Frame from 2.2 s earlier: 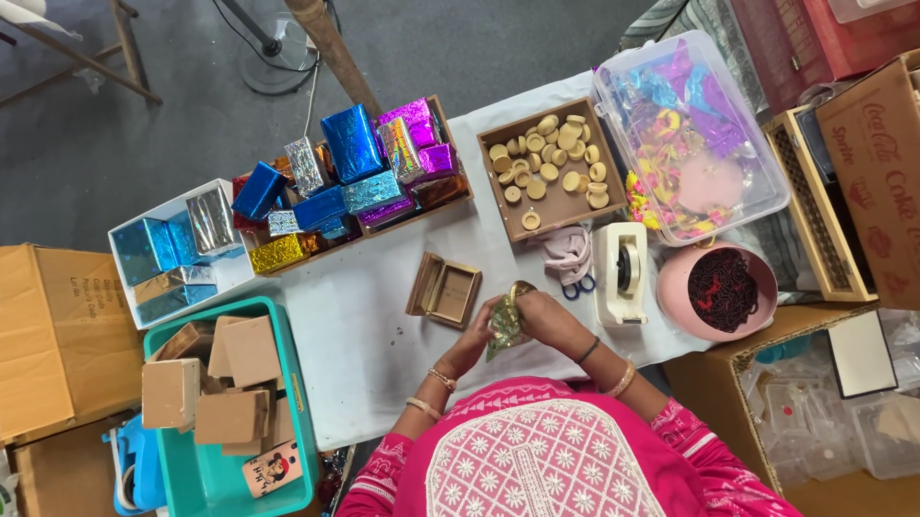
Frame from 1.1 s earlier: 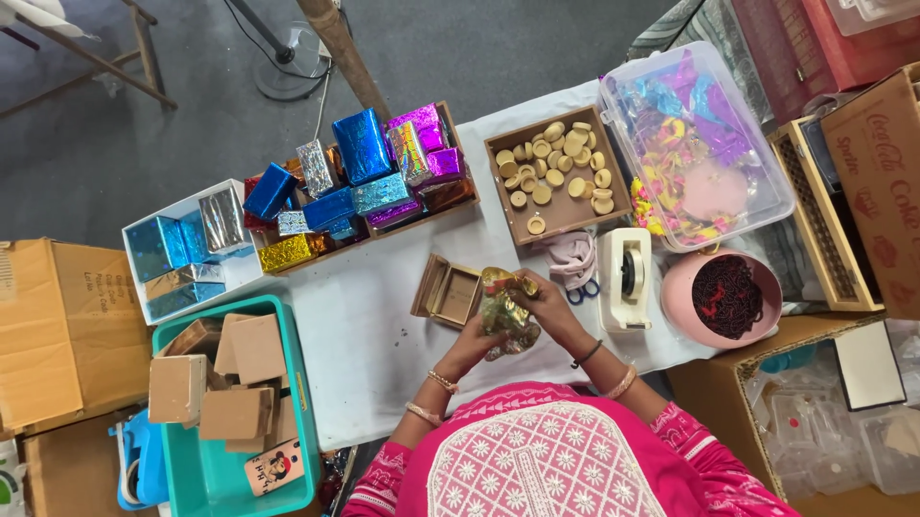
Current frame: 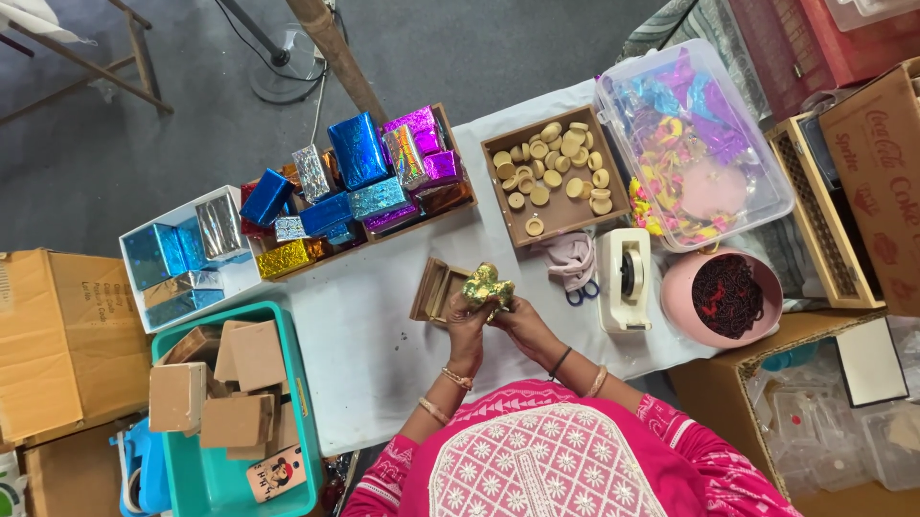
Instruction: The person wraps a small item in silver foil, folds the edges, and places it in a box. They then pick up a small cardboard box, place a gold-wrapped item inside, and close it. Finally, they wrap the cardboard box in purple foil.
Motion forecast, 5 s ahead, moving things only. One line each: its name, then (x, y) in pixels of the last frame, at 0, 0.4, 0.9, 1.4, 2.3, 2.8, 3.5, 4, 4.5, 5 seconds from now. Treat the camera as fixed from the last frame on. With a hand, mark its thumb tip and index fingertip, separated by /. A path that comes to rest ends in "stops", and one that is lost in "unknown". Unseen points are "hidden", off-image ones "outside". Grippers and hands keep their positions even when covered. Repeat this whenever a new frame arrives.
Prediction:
gold foil-wrapped item: (487, 289) (492, 288) (489, 301) (461, 311) (445, 291) (452, 291) (446, 292) (447, 303) hidden hidden
left hand: (493, 302)/(487, 288) (489, 312)/(491, 298) (477, 311)/(472, 293) (454, 314)/(447, 308) (464, 312)/(455, 303) (479, 322)/(456, 297) (470, 332)/(458, 308) (438, 309)/(411, 288) (474, 312)/(444, 281) (474, 324)/(452, 281)
right hand: (492, 311)/(486, 298) (506, 298)/(493, 287) (496, 303)/(490, 292) (475, 306)/(471, 290) (457, 297)/(443, 282) (466, 271)/(455, 264) (456, 303)/(452, 295) (456, 293)/(451, 292) (474, 306)/(466, 294) (492, 279)/(487, 272)

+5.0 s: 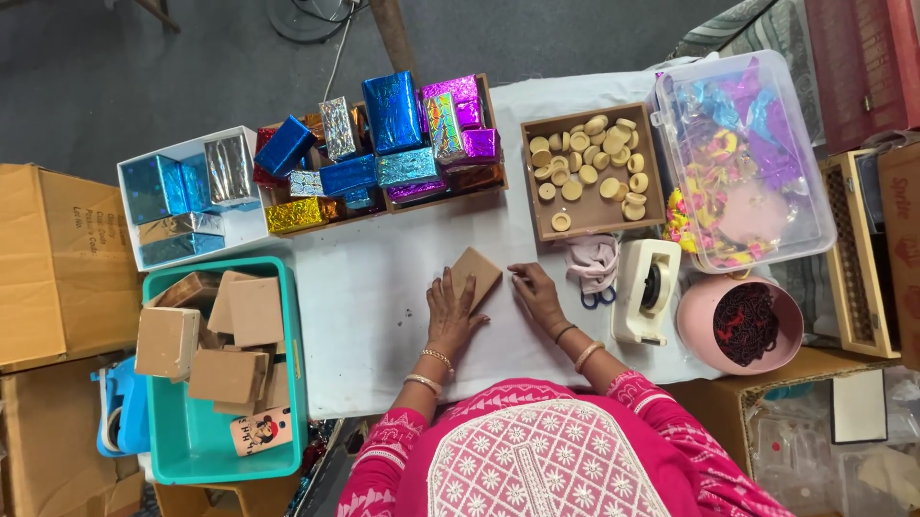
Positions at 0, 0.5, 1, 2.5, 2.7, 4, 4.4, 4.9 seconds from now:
small brown hinged cardboard box: (473, 277) (473, 280) (469, 281) (474, 285) (474, 284) (468, 284) (456, 284) (444, 282)
left hand: (487, 319)/(472, 272) (482, 318)/(471, 269) (463, 314)/(458, 264) (469, 313)/(469, 267) (469, 310)/(470, 268) (462, 309)/(467, 275) (452, 309)/(451, 267) (441, 300)/(431, 269)
right hand: (514, 277)/(510, 268) (495, 278)/(496, 262) (476, 322)/(469, 299) (494, 312)/(495, 297) (478, 322)/(481, 299) (497, 309)/(487, 288) (482, 301)/(473, 273) (475, 286)/(462, 264)

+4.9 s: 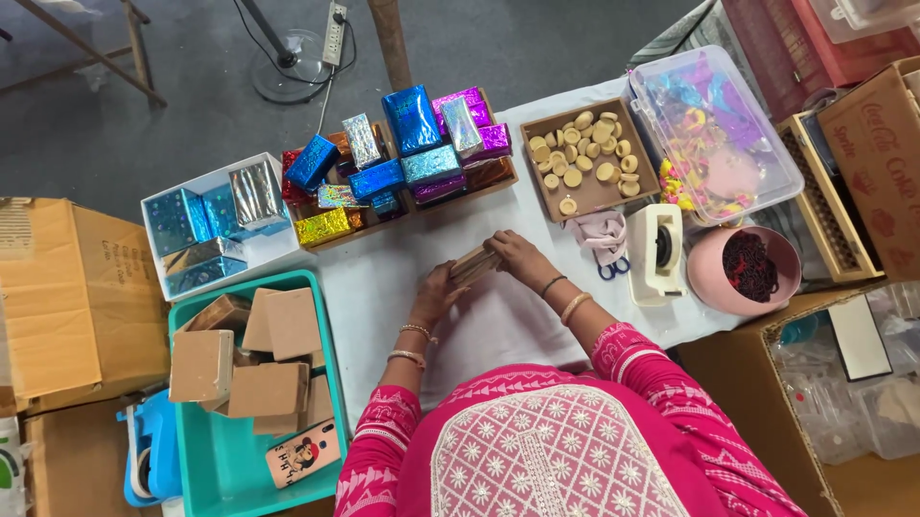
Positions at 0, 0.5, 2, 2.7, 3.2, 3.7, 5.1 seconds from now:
small brown hinged cardboard box: (474, 264) (476, 263) (492, 278) (481, 280) stops
clear plastic container lid: (716, 132) (716, 132) (716, 132) (763, 129) (827, 83) (868, 51) outside
purple foil sheet with silver back: (739, 124) (739, 124) (739, 124) (739, 124) (739, 124) (735, 114) (729, 141)
left hand: (468, 289)/(455, 261) (469, 290)/(456, 262) (482, 304)/(478, 284) (620, 222)/(625, 213) (688, 145)/(694, 129) (721, 134)/(754, 103) (739, 126)/(746, 115)
right hand: (502, 266)/(488, 246) (500, 271)/(491, 248) (678, 268)/(681, 255) (751, 224)/(764, 205) (818, 187)/(839, 174) (847, 183)/(865, 167) (847, 180)/(863, 172)

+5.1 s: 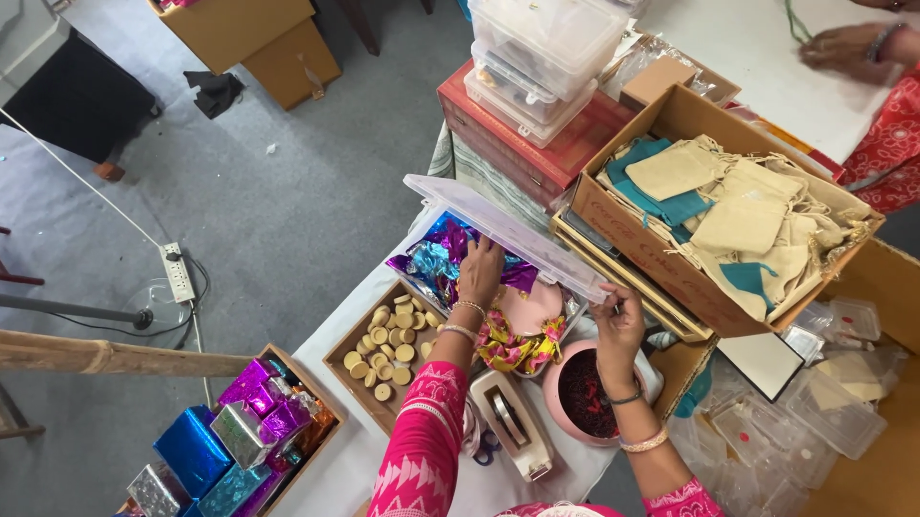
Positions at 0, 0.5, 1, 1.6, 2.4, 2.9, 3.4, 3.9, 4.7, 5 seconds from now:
clear plastic container lid: (507, 237) (503, 246) (498, 254) (479, 276) stops
purple foil sheet with silver back: (503, 264) (503, 282) (497, 289) (491, 270) (499, 330) (502, 402) (563, 396) outside outside outside
left hand: (499, 254)/(498, 243) (503, 282)/(498, 280) (493, 287)/(467, 253) (497, 295)/(471, 258) (493, 296)/(489, 277) (480, 328)/(483, 297) (491, 478)/(460, 408) (393, 512)/(399, 508) outside outside
right hand: (588, 302)/(596, 289) (555, 314)/(562, 307) (527, 292)/(527, 288) (530, 267)/(531, 264) (551, 329)/(547, 327) (565, 418)/(557, 423) (516, 409)/(504, 404) (439, 470)/(430, 461) (363, 509)/(369, 496) (360, 502)/(369, 491)

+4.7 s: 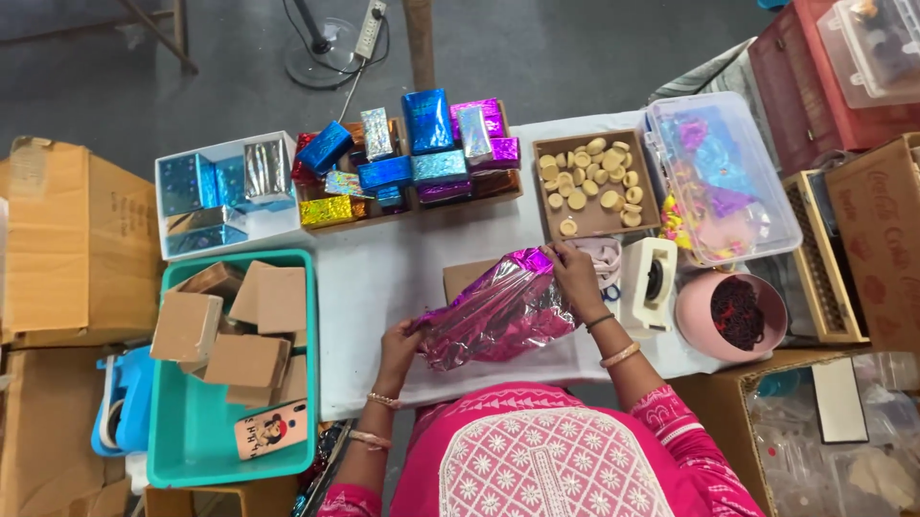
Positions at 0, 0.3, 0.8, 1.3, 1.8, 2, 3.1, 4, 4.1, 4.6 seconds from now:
small brown hinged cardboard box: (469, 280) (469, 280) hidden hidden hidden hidden hidden (518, 278) (540, 276) (541, 272)
purple foil sheet with silver back: (496, 309) (475, 313) (460, 308) (446, 309) (459, 291) (460, 284) (466, 287) stops
left hand: (426, 328)/(429, 324) (390, 324)/(392, 320) (462, 283)/(442, 252) (456, 262)/(452, 264) (420, 242)/(421, 243) (408, 238)/(408, 240) (479, 289)/(465, 257) (484, 299)/(465, 264) (488, 295)/(464, 260) (488, 283)/(459, 252)
right hand: (545, 249)/(546, 248) (530, 249)/(534, 250) (485, 256)/(490, 259) (498, 292)/(503, 275) (502, 239)/(497, 238) (499, 231)/(498, 228) (519, 264)/(511, 270) (529, 278)/(542, 259) (554, 275)/(568, 259) (512, 289)/(513, 274)

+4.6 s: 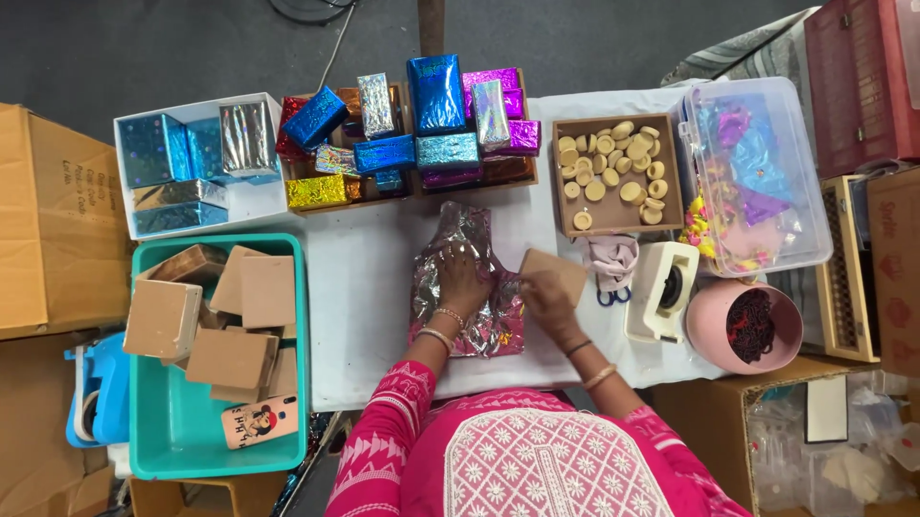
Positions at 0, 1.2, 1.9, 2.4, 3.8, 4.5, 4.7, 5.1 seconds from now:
small brown hinged cardboard box: (553, 277) (545, 286) (484, 232) (466, 269) (474, 280) (477, 279) (477, 279) hidden
purple foil sheet with silver back: (467, 283) (462, 279) (478, 276) (473, 277) (469, 284) (475, 281) (475, 296) (475, 306)
left hand: (494, 278)/(467, 241) (489, 297)/(491, 259) (475, 314)/(475, 280) (471, 332)/(462, 298) (444, 317)/(431, 301) (429, 236)/(428, 231) (426, 263)/(431, 253) (416, 300)/(422, 290)
right hand: (521, 292)/(524, 277) (542, 301)/(551, 273) (484, 244)/(501, 224) (470, 286)/(463, 268) (486, 306)/(490, 256) (514, 249)/(535, 220) (527, 253)/(518, 237) (534, 284)/(524, 272)

